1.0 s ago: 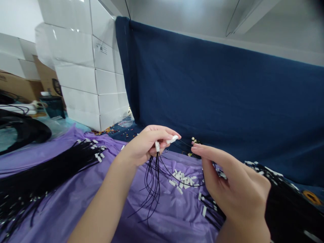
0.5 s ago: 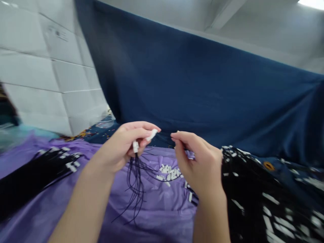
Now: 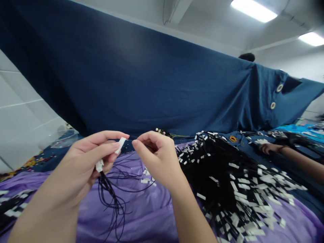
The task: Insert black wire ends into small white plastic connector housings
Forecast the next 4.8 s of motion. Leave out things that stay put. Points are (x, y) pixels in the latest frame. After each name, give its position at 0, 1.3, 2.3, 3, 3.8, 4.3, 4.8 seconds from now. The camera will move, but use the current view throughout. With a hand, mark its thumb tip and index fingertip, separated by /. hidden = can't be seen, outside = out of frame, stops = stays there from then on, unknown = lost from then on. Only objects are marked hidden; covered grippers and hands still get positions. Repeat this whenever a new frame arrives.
black wire bundle with white connectors: (103, 175) (109, 177) (110, 178) (109, 186) (108, 186) (99, 178) (105, 177)
left hand: (123, 145)/(126, 139) (126, 143)/(131, 144) (129, 143)/(131, 146) (129, 142)/(122, 162) (126, 139)/(127, 154) (97, 128)/(103, 135) (101, 131)/(107, 135)
right hand: (134, 142)/(134, 148) (137, 145)/(139, 154) (135, 145)/(137, 154) (136, 148)/(133, 153) (137, 145)/(136, 136) (117, 170)/(113, 174) (121, 162)/(120, 168)

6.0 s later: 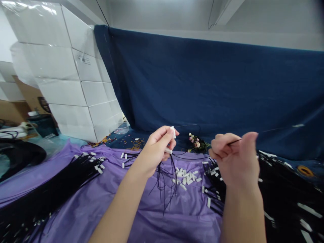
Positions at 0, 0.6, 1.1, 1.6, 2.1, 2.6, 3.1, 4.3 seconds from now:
left hand: (177, 129)/(179, 136) (178, 130)/(182, 135) (178, 132)/(182, 137) (180, 132)/(182, 140) (180, 132)/(182, 141) (180, 132)/(182, 141) (181, 133)/(182, 142) (178, 139)/(176, 149)
right hand: (251, 130)/(221, 150) (184, 149)/(193, 177) (183, 152)/(195, 178) (183, 153)/(196, 177) (183, 153)/(194, 177) (185, 151)/(196, 176) (185, 152)/(196, 176) (189, 150)/(198, 173)

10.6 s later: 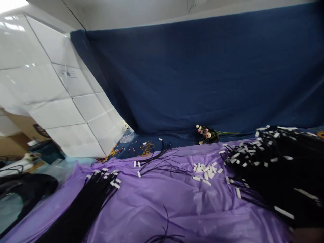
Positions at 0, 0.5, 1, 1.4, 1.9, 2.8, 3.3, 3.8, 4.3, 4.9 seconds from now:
black wire bundle with white connectors: hidden hidden (176, 153) (190, 156) (189, 159) (186, 156) (182, 155) (193, 158) (209, 167) (211, 171)

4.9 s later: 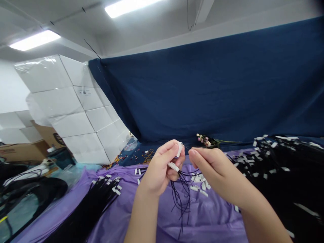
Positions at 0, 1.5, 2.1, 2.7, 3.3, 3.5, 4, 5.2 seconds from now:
black wire bundle with white connectors: (180, 175) (173, 164) (172, 165) (170, 165) (172, 165) (172, 166) (173, 168) (174, 169)
left hand: (182, 143)/(181, 156) (167, 131)/(167, 138) (164, 132)/(165, 138) (164, 131)/(164, 138) (173, 133)/(173, 137) (175, 134)/(173, 137) (176, 135)/(175, 136) (176, 136)/(175, 139)
right hand: (189, 152)/(199, 171) (196, 149)/(196, 149) (183, 160)/(181, 165) (209, 136)/(203, 133) (227, 124)/(225, 115) (202, 141)/(199, 138) (195, 148)/(200, 157) (196, 153)/(197, 161)

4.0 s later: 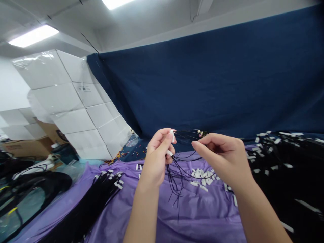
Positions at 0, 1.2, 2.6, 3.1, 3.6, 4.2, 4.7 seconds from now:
black wire bundle with white connectors: (172, 164) (173, 165) (179, 170) (172, 164) (170, 161) stops
left hand: (174, 131)/(175, 132) (175, 132)/(175, 136) (188, 139)/(186, 143) (172, 131)/(171, 133) (159, 129)/(160, 129) (160, 131)/(164, 131) (161, 131)/(165, 131)
right hand: (195, 144)/(199, 154) (196, 150)/(197, 157) (198, 147)/(196, 150) (207, 143)/(210, 138) (182, 158)/(174, 156) (178, 152)/(175, 154) (180, 149)/(176, 151)

